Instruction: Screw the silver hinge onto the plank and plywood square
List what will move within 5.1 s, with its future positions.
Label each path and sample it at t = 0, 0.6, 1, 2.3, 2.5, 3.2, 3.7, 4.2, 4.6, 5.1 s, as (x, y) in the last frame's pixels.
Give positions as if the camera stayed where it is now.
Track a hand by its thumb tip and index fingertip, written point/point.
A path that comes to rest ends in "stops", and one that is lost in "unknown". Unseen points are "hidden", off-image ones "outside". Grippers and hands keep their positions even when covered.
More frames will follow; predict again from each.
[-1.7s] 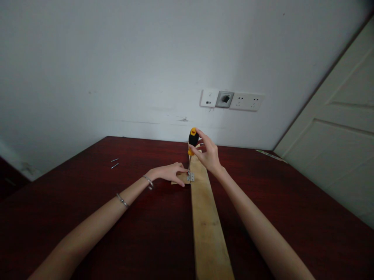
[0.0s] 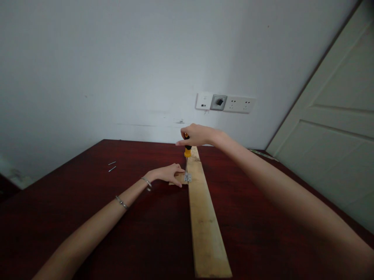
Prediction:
yellow and black screwdriver: (188, 150) (188, 150) (188, 150) (188, 149) (187, 149) (187, 149) (187, 149) (187, 149) (188, 148) (192, 140)
right hand: (180, 144)/(184, 141) (183, 146)/(179, 138) (183, 146)/(178, 137) (182, 143)/(179, 135) (181, 145)/(178, 135) (182, 144)/(178, 135) (181, 144)/(178, 135) (183, 144)/(179, 135) (184, 145)/(179, 133) (190, 132)/(185, 122)

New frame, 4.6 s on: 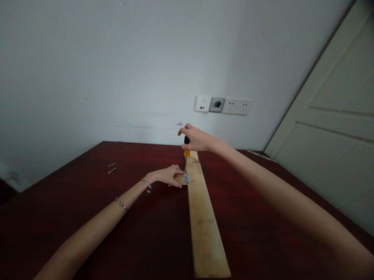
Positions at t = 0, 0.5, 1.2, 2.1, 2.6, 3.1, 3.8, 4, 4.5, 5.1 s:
yellow and black screwdriver: (187, 150) (191, 142) (191, 140) (204, 123) (212, 146) (214, 152) (210, 151) (204, 149) (196, 150) (191, 152)
silver screw: hidden (184, 169) (184, 168) (162, 157) (100, 166) (97, 170) (93, 175) stops
left hand: (181, 189)/(186, 177) (182, 189)/(185, 176) (182, 170)/(183, 169) (161, 159)/(162, 159) (103, 168)/(98, 170) unknown
right hand: (183, 146)/(179, 135) (189, 134)/(184, 124) (189, 132)/(184, 121) (204, 116)/(205, 87) (211, 134)/(220, 119) (210, 139)/(216, 129) (208, 140)/(214, 126) (205, 139)/(210, 125) (196, 142)/(199, 128) (191, 146)/(194, 132)

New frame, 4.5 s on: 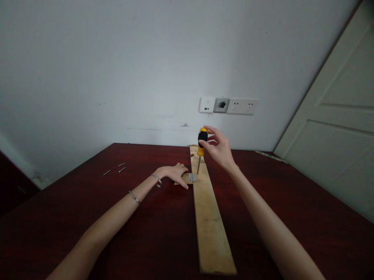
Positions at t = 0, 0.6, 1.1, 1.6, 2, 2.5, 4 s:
yellow and black screwdriver: (201, 149) (196, 151) (194, 153) (193, 153) (193, 153) (193, 153) (189, 155)
right hand: (201, 141)/(203, 128) (196, 146)/(198, 131) (193, 147)/(196, 132) (193, 147)/(195, 132) (193, 147)/(196, 132) (193, 147)/(195, 133) (185, 149)/(180, 143)

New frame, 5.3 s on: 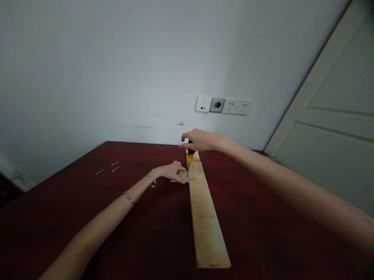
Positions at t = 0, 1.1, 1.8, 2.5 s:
yellow and black screwdriver: (191, 156) (189, 154) (189, 151) (204, 145)
right hand: (183, 148)/(183, 143) (186, 151)/(181, 144) (190, 146)/(183, 140) (206, 133)/(208, 127)

